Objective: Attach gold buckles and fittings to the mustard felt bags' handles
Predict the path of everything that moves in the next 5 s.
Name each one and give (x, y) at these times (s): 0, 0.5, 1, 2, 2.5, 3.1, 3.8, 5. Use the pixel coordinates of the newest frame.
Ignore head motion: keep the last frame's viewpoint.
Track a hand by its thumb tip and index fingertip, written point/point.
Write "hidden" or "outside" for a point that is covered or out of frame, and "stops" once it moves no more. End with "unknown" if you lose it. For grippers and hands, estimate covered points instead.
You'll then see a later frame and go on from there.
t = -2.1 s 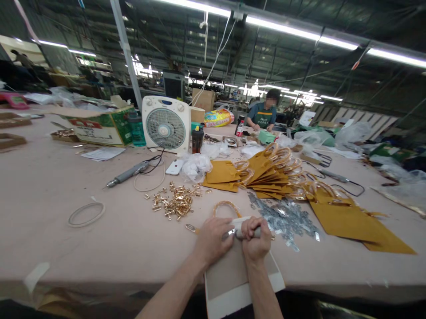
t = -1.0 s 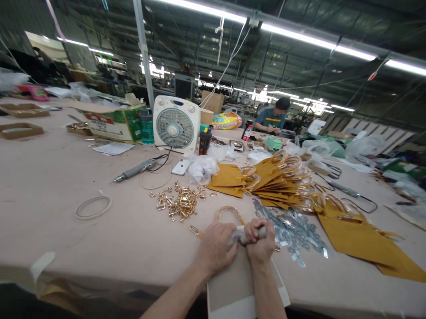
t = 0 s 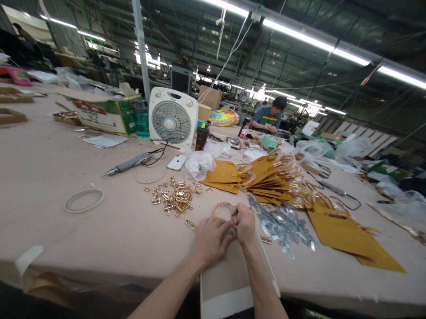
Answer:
gray cylindrical pressing tool: (236, 223) (251, 225) (240, 228) (233, 235) (231, 230) (228, 227) (237, 228) (247, 239)
left hand: (233, 237)/(233, 229) (236, 247)/(234, 226) (235, 247)/(233, 229) (232, 244)/(232, 227) (231, 244)/(230, 232) (233, 244)/(227, 232) (236, 248)/(231, 230) (215, 254)/(214, 224)
right hand: (241, 205)/(234, 216) (261, 210)/(251, 222) (247, 208)/(244, 224) (242, 225)/(238, 240) (236, 209)/(234, 223) (230, 198)/(229, 210) (246, 214)/(240, 228) (265, 225)/(256, 233)

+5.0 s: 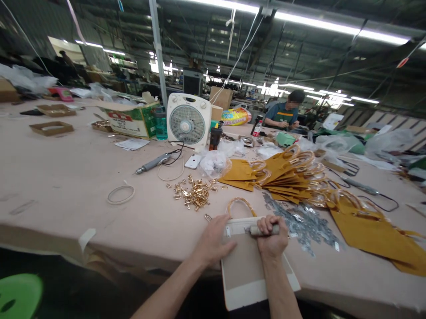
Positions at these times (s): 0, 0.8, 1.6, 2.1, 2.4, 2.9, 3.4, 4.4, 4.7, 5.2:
gray cylindrical pressing tool: (264, 230) (241, 239) (234, 235) (229, 228) (242, 225) (232, 218) (226, 223) (237, 224) (227, 231) (238, 230)
left hand: (234, 243)/(231, 217) (224, 234)/(229, 221) (226, 230)/(231, 221) (229, 239)/(232, 228) (232, 241)/(232, 222) (232, 241)/(233, 224) (231, 240)/(232, 228) (232, 245)/(231, 230) (230, 244)/(231, 232) (232, 247)/(233, 228)
right hand: (281, 218)/(273, 225) (256, 225)/(247, 237) (244, 226)/(234, 234) (242, 211)/(234, 221) (262, 210)/(252, 218) (241, 193)/(234, 203) (231, 202)/(226, 213) (243, 209)/(238, 223) (234, 211)/(232, 226) (249, 213)/(245, 229)

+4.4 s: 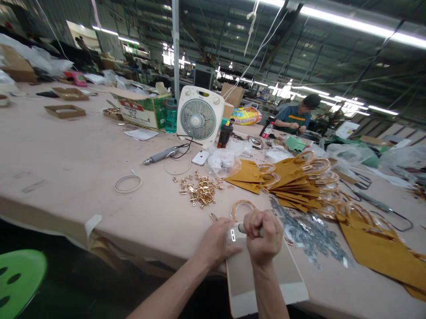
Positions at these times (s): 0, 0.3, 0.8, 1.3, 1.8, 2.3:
gray cylindrical pressing tool: (250, 229) (237, 234) (253, 237) (251, 241) (342, 281) (358, 286)
left hand: (240, 249)/(239, 234) (237, 248)/(239, 235) (239, 251)/(241, 231) (240, 246)/(244, 229) (240, 236)/(241, 222) (239, 226)/(242, 217)
right hand: (258, 214)/(251, 229) (245, 215)/(242, 230) (265, 220)/(259, 236) (258, 224)/(252, 240) (348, 255)/(338, 262) (352, 255)/(353, 256)

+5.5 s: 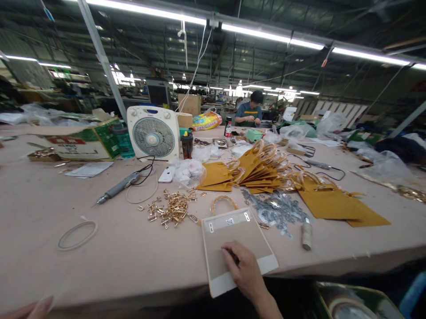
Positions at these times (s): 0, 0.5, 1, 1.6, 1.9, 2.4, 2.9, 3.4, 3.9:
strip of adhesive tape patches: hidden (211, 258) (224, 262) (222, 262) (221, 261) (220, 263) (219, 266) (217, 255) (222, 259)
right hand: (226, 252)/(221, 254) (229, 250)/(225, 249) (234, 258)/(231, 246) (227, 260)/(225, 262) (227, 259)/(225, 263) (226, 260)/(224, 264) (229, 259)/(227, 265) (242, 272)/(241, 276) (253, 211)/(254, 216)

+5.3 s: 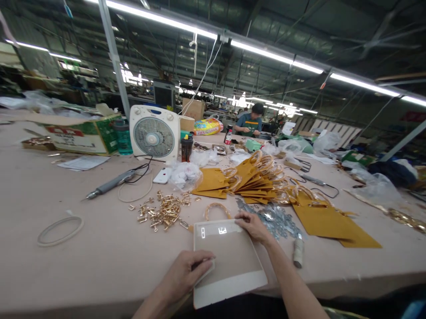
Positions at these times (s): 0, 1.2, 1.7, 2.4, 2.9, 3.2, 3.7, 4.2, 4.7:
strip of adhesive tape patches: (210, 265) (203, 272) (203, 274) (202, 267) (207, 274) stops
left hand: (213, 262)/(216, 260) (203, 274)/(211, 251) (206, 270)/(202, 279) (203, 261)/(204, 269) (210, 267)/(210, 276) stops
right hand: (237, 221)/(236, 220) (207, 266)/(203, 270) (211, 267)/(209, 272) (220, 277)/(217, 283) (226, 224)/(227, 228) (221, 225)/(223, 230) (218, 225)/(221, 230) (220, 228)/(219, 228) (226, 219)/(226, 223)

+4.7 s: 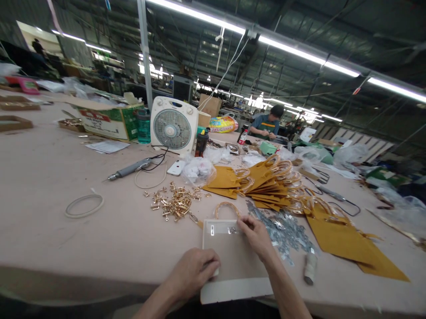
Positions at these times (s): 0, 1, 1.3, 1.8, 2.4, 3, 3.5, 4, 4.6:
strip of adhesive tape patches: (216, 271) (215, 272) (217, 270) (217, 262) (215, 262) (217, 264) (203, 274) (206, 276) (209, 277)
left hand: (218, 265)/(218, 271) (217, 266)/(218, 272) (219, 266)/(220, 273) (219, 260)/(223, 255) (215, 268)/(215, 231) (218, 260)/(220, 265) (216, 256)/(214, 265) (215, 264)/(216, 268) (213, 273)/(217, 277)
right hand: (238, 220)/(238, 224) (232, 228)/(236, 227) (236, 226)/(238, 226) (238, 231)/(238, 230) (231, 256)/(230, 246) (222, 260)/(220, 264) (223, 259)/(218, 263) (230, 261)/(227, 262) (213, 227)/(213, 232)

